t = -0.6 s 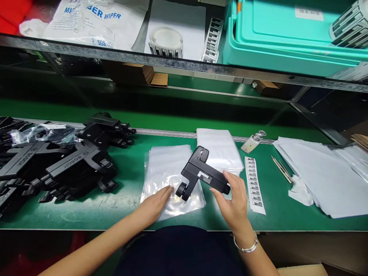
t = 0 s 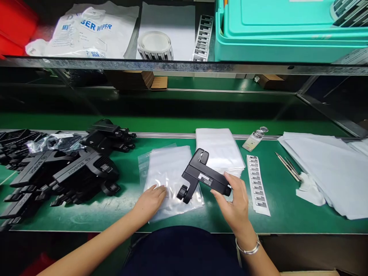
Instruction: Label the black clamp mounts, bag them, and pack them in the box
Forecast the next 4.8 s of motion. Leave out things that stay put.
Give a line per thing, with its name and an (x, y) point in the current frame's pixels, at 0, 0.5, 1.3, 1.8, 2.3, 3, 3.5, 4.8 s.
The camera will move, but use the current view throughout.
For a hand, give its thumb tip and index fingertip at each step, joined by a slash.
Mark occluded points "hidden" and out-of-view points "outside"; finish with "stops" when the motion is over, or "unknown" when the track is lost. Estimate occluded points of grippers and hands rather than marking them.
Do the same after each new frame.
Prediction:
black clamp mount: (201, 175) (198, 177) (192, 185) (219, 196) (214, 201) (181, 195) (180, 197) (209, 202)
clear plastic bag: (171, 182) (170, 182) (166, 178) (168, 180) (168, 180) (166, 171) stops
left hand: (158, 196)/(168, 193) (165, 196)/(163, 202) (173, 198)/(174, 202) (169, 192)/(171, 195) (171, 188)/(175, 182) (182, 204)/(166, 168) (168, 194)/(174, 170) (184, 192)/(183, 184)
right hand: (215, 188)/(224, 173) (213, 191)/(221, 177) (204, 187)/(206, 176) (222, 191)/(211, 183) (215, 198)/(212, 185) (193, 206)/(186, 193) (195, 208)/(195, 187) (213, 192)/(206, 185)

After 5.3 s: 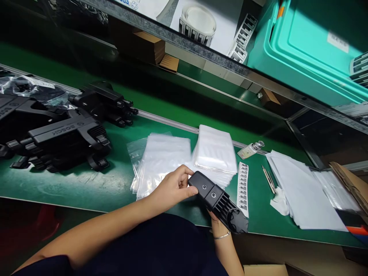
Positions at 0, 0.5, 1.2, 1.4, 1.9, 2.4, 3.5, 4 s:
black clamp mount: (219, 202) (230, 204) (216, 204) (204, 201) (177, 191) (179, 176) (192, 173) (190, 168)
clear plastic bag: (165, 159) (169, 167) (167, 166) (166, 167) (166, 163) (150, 168) (173, 161) (175, 158)
left hand: (199, 188)/(194, 178) (164, 188)/(163, 190) (155, 178)/(159, 179) (159, 178)/(159, 182) (161, 177)/(162, 180) (170, 179)/(177, 171) (176, 179)/(183, 175) (170, 165)/(178, 160)

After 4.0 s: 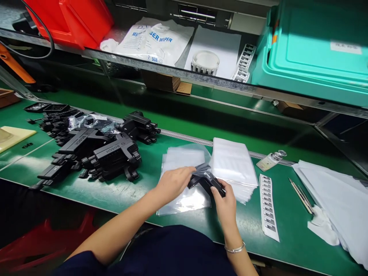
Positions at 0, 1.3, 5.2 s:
black clamp mount: (206, 179) (202, 206) hidden
clear plastic bag: (191, 169) (221, 220) hidden
left hand: (187, 175)/(194, 171) (223, 239)/(230, 228) (220, 222)/(225, 211)
right hand: (214, 187)/(218, 180) (204, 203)/(199, 192) unknown

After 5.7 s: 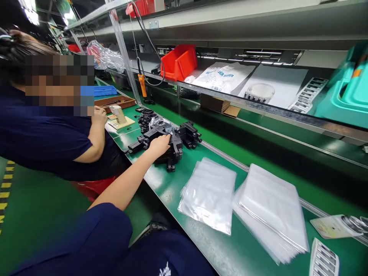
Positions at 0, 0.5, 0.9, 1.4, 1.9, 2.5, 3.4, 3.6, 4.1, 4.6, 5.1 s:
black clamp mount: (171, 142) (214, 194) (229, 223) (234, 227) (238, 226) (218, 219) (224, 213) (225, 212) (226, 213) (215, 192) (229, 226)
left hand: (168, 145)/(170, 138) (213, 199)/(216, 189) (220, 205)/(224, 208) (228, 214)/(228, 207) (219, 228)/(232, 223) (212, 211)/(214, 199) (218, 193)/(219, 194) (220, 193)/(220, 194) (220, 196)/(220, 192) (206, 172)/(211, 181) (229, 207)/(234, 193)

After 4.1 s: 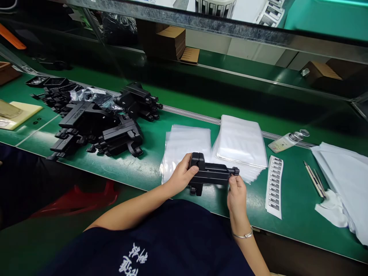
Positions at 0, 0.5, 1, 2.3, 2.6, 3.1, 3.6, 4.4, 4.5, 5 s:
black clamp mount: (208, 173) (193, 158) (212, 182) (195, 181) (193, 172) (189, 166) stops
white strip of labels: (275, 186) (275, 186) (275, 186) (275, 186) (275, 180) (271, 190) (272, 190) (271, 201) (269, 199) (264, 192)
small black-and-white label: hidden hidden hidden hidden hidden hidden (275, 213) (279, 226) (277, 224) (279, 209)
left hand: (198, 164)/(198, 157) (177, 142)/(187, 148) (209, 170)/(211, 153) (197, 156)/(206, 162) (196, 158)/(195, 157) (236, 183)/(233, 181) (254, 218)/(269, 214) (282, 231)/(281, 224) (279, 227)/(278, 223) (253, 210)/(258, 200)
right hand: (229, 176)/(225, 177) (204, 199)/(199, 184) (227, 174)/(215, 172) (202, 195)/(206, 177) (269, 190)/(269, 187) (280, 215)/(278, 221) (287, 222)/(283, 215) (282, 234)/(282, 228) (282, 232)/(280, 226) (281, 229)/(280, 217)

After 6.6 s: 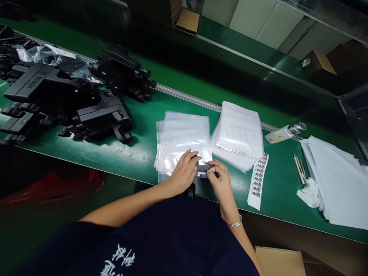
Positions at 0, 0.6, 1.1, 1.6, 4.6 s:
black clamp mount: (197, 172) (196, 171) (201, 172) (204, 173) (249, 197)
clear plastic bag: (186, 143) (186, 143) (186, 143) (186, 143) (188, 155)
left hand: (194, 167)/(202, 159) (190, 174)/(199, 173) (191, 174)/(199, 175) (202, 178)/(208, 176) (187, 172)/(184, 173)
right hand: (209, 171)/(208, 176) (208, 171)/(208, 177) (222, 172)/(220, 167) (215, 179)/(215, 164) (256, 196)/(248, 184)

